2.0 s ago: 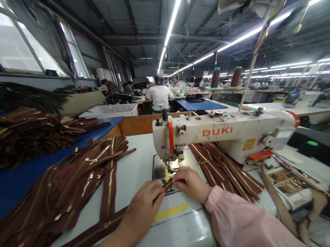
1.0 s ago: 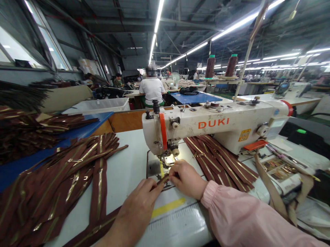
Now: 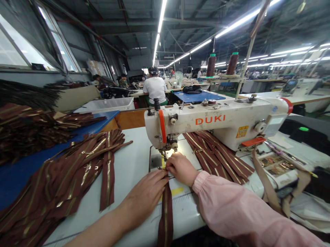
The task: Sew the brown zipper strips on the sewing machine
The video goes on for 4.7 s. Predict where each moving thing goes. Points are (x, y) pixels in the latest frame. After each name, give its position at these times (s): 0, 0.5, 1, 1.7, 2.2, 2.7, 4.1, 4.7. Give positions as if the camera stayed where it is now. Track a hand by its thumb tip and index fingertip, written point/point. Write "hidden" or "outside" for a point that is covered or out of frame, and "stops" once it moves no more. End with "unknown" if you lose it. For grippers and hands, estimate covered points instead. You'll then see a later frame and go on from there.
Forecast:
brown zipper strip with gold teeth: (167, 214) (166, 211) (168, 207) (168, 202) (167, 201) (168, 199) (168, 200) (172, 201)
left hand: (161, 187)/(170, 181) (161, 187)/(171, 181) (163, 177)/(169, 171) (163, 170)/(168, 163) (162, 172)/(168, 165) (162, 170)/(167, 163) (163, 175)/(169, 170) (173, 208)/(182, 198)
right hand: (168, 167)/(167, 169) (170, 163)/(167, 165) (170, 173)/(168, 175) (169, 173)/(168, 174) (168, 176)/(169, 176) (168, 174)/(169, 174) (173, 171)/(169, 174) (178, 188)/(174, 196)

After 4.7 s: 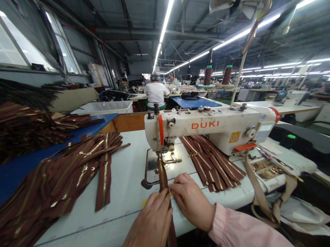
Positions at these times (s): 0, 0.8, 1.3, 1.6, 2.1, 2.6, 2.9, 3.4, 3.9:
brown zipper strip with gold teeth: (168, 202) (168, 210) (167, 211) (166, 208) (166, 211) (166, 208) (166, 209) (163, 189) (161, 183)
left hand: (168, 209)/(177, 200) (169, 206)/(177, 200) (163, 197)/(172, 195) (161, 191)/(170, 189) (161, 192)/(171, 191) (160, 193)/(170, 187) (158, 194)/(169, 186) (160, 180)/(167, 175) (160, 175)/(165, 170)
right hand: (174, 190)/(169, 198) (171, 192)/(166, 195) (170, 196)/(168, 195) (171, 197)/(169, 194) (171, 196)/(170, 196) (171, 197)/(171, 196) (172, 197)/(171, 195) (168, 180)/(169, 182) (166, 171)/(166, 171)

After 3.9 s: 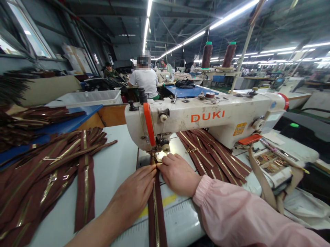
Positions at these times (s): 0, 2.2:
brown zipper strip with gold teeth: (155, 189) (185, 200)
left hand: (153, 180)/(159, 172) (175, 197)/(178, 197)
right hand: (160, 173)/(160, 172) (185, 204)/(181, 203)

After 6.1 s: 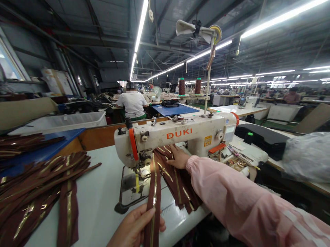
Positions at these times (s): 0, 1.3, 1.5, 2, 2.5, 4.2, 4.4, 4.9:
brown zipper strip with gold teeth: (154, 200) (163, 191) (171, 186) (170, 187) (169, 186) (174, 182) (171, 179) (165, 179)
bundle of brown zipper strips: (178, 175) (180, 176) (182, 174) (186, 168) (194, 163) (192, 168) (192, 166) (188, 167)
left hand: (160, 207)/(161, 216) (169, 197)/(170, 196) (176, 191)/(177, 191) (176, 194)/(175, 194) (175, 194)/(175, 195) (178, 194)/(177, 194) (176, 193)/(176, 194) (171, 188)/(171, 188)
right hand: (167, 164)/(167, 146) (168, 179)/(176, 152) (169, 180)/(175, 153) (181, 171)/(179, 156) (188, 159)/(187, 149) (185, 159)/(183, 162) (185, 160)/(183, 163) (182, 160)/(182, 155)

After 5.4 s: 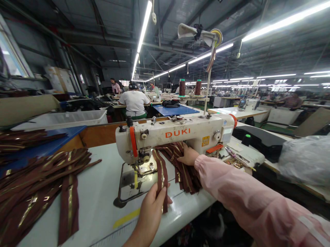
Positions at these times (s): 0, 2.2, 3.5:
right hand: (177, 161)/(180, 146) (173, 144)/(172, 146) (172, 166)/(183, 149)

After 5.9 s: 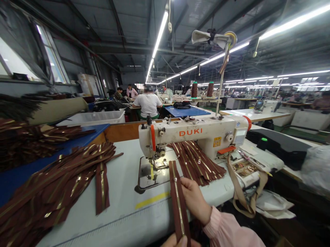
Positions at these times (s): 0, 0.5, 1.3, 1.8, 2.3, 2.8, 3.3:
brown zipper strip with gold teeth: (178, 202) (181, 205) (136, 200) (149, 179) (149, 178) stops
right hand: (172, 184)/(174, 194) (172, 183)/(173, 195) (149, 219)/(149, 235) (153, 189)/(154, 191) (156, 183)/(155, 186) (154, 181)/(151, 183) (155, 183)/(152, 184)

